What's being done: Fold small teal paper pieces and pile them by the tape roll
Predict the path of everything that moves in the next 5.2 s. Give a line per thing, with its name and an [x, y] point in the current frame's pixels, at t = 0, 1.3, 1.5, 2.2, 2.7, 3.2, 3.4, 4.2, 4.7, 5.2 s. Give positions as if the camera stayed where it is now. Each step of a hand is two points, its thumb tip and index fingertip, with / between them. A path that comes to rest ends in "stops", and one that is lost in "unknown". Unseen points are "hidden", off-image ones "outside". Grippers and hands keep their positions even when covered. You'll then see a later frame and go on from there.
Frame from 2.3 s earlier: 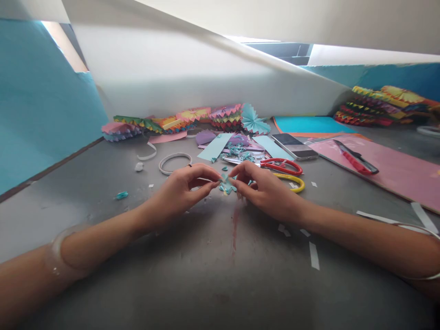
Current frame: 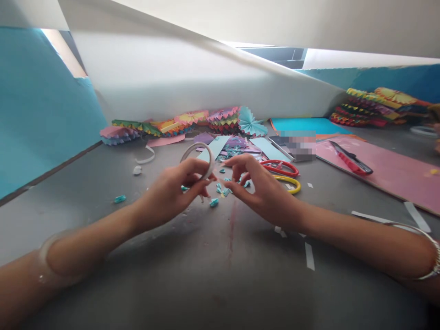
thin white tape roll: [197, 163] [178, 150] [170, 168] [174, 166] stops
small folded teal paper piece: [214, 203] [214, 203] [214, 203] [214, 203] [212, 201] [210, 199] [210, 196] [214, 183] [213, 181] [221, 213]
left hand: [210, 184]/[211, 176] [191, 168]/[194, 163] [181, 169]/[183, 168] [209, 176]/[205, 189] [217, 201]/[221, 205] [204, 201]/[212, 197] [205, 199]/[212, 202] [215, 185]/[215, 180] [213, 184]/[216, 176] [218, 188]/[225, 185]
right hand: [228, 184]/[225, 166] [239, 158]/[237, 171] [220, 193]/[205, 177] [232, 182]/[225, 152] [222, 194]/[220, 196] [225, 183]/[225, 186] [223, 188]/[218, 188] [222, 181]/[225, 183] [223, 181]/[224, 179] [223, 186]/[217, 172]

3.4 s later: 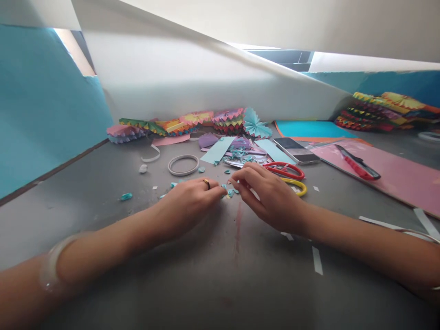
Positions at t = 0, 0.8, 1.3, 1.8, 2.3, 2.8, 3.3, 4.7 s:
small folded teal paper piece: [221, 196] [227, 181] [227, 180] [235, 213] [232, 214] [235, 191] [233, 188] [228, 188]
left hand: [217, 198]/[223, 202] [229, 183]/[228, 178] [227, 182]/[229, 174] [232, 186]/[238, 184] [222, 187]/[221, 176] [231, 196]/[234, 186] [231, 191]/[229, 183] [230, 197]/[232, 174]
right hand: [237, 186]/[231, 187] [237, 180]/[238, 182] [238, 180]/[238, 177] [236, 185]/[230, 170] [234, 226]/[213, 191] [240, 191]/[231, 155] [237, 188]/[231, 157] [236, 191]/[229, 155]

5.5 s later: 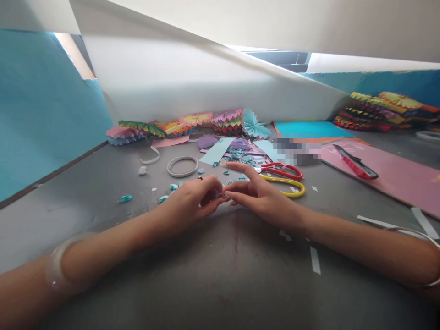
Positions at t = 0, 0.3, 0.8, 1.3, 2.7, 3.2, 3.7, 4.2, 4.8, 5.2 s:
small folded teal paper piece: hidden hidden [222, 199] hidden hidden [223, 199] [223, 198] [226, 190] [230, 189] [228, 185]
left hand: [222, 200]/[219, 200] [226, 204]/[217, 202] [229, 207]/[212, 203] [227, 200]/[215, 205] [221, 198]/[216, 203] [227, 192]/[217, 208] [226, 192]/[218, 209] [229, 196]/[230, 201] [229, 194]/[233, 193] [227, 187]/[229, 186]
right hand: [230, 196]/[223, 167] [229, 200]/[223, 166] [227, 202]/[220, 172] [229, 192]/[222, 169] [236, 201]/[223, 166] [231, 205]/[222, 168] [231, 202]/[221, 166] [236, 192]/[227, 165] [239, 190]/[228, 164] [236, 185]/[233, 188]

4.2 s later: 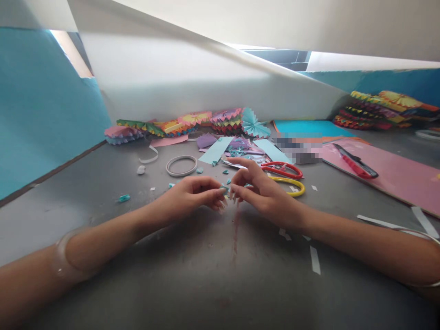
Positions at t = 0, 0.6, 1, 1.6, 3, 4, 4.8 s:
thin white tape roll: [181, 165] [181, 165] [181, 165] [181, 165] [181, 165] [175, 167] [208, 171]
small folded teal paper piece: [224, 188] [228, 187] [226, 182] [229, 183] [226, 184] [222, 203] [222, 203]
left hand: [227, 194]/[228, 198] [227, 192]/[231, 191] [225, 184]/[228, 183] [228, 187]/[231, 186] [226, 185]/[229, 187] [186, 176]/[184, 177] [221, 208]/[216, 202]
right hand: [234, 189]/[225, 161] [238, 187]/[226, 161] [234, 182]/[231, 185] [236, 183]/[233, 187] [232, 186]/[224, 185] [231, 203]/[223, 200] [231, 191]/[242, 168]

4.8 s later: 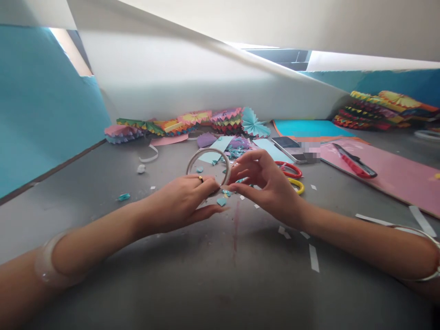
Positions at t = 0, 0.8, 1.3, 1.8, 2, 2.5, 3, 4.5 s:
thin white tape roll: [208, 170] [209, 166] [208, 165] [206, 166] [205, 166] [212, 169] [181, 165] [183, 165]
left hand: [221, 206]/[216, 200] [220, 192]/[227, 178] [222, 192]/[223, 188] [222, 189]/[221, 185] [220, 188]/[218, 184] [218, 196]/[225, 201] [193, 165]/[194, 166] [206, 167]/[217, 177]
right hand: [231, 189]/[242, 166] [228, 189]/[237, 184] [228, 189]/[237, 173] [229, 189]/[235, 175] [229, 191]/[237, 187] [232, 193]/[230, 200] [244, 168]/[227, 169] [232, 190]/[229, 193]

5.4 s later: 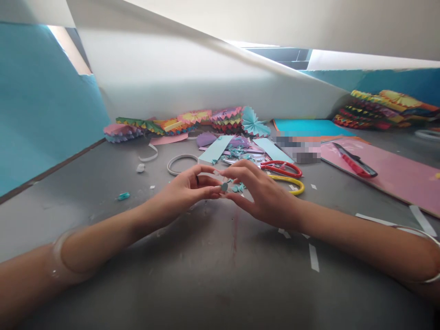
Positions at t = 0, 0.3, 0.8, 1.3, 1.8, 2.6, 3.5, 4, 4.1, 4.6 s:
small folded teal paper piece: [224, 187] [224, 190] [224, 190] [227, 193] [227, 191] hidden [253, 209] [241, 200] [238, 199] [224, 186]
left hand: [222, 189]/[221, 175] [224, 190]/[223, 184] [223, 190]/[226, 181] [226, 195]/[227, 175] [226, 192]/[224, 170] [209, 186]/[211, 187] [211, 194]/[215, 195] [216, 194]/[220, 194] [220, 195]/[226, 190] [224, 191]/[226, 179]
right hand: [231, 192]/[221, 181] [231, 187]/[234, 191] [233, 190]/[232, 193] [234, 190]/[232, 195] [233, 189]/[228, 194] [239, 191]/[232, 192] [244, 193]/[241, 196] [254, 202]/[252, 209] [243, 195]/[241, 199] [228, 185]/[229, 187]

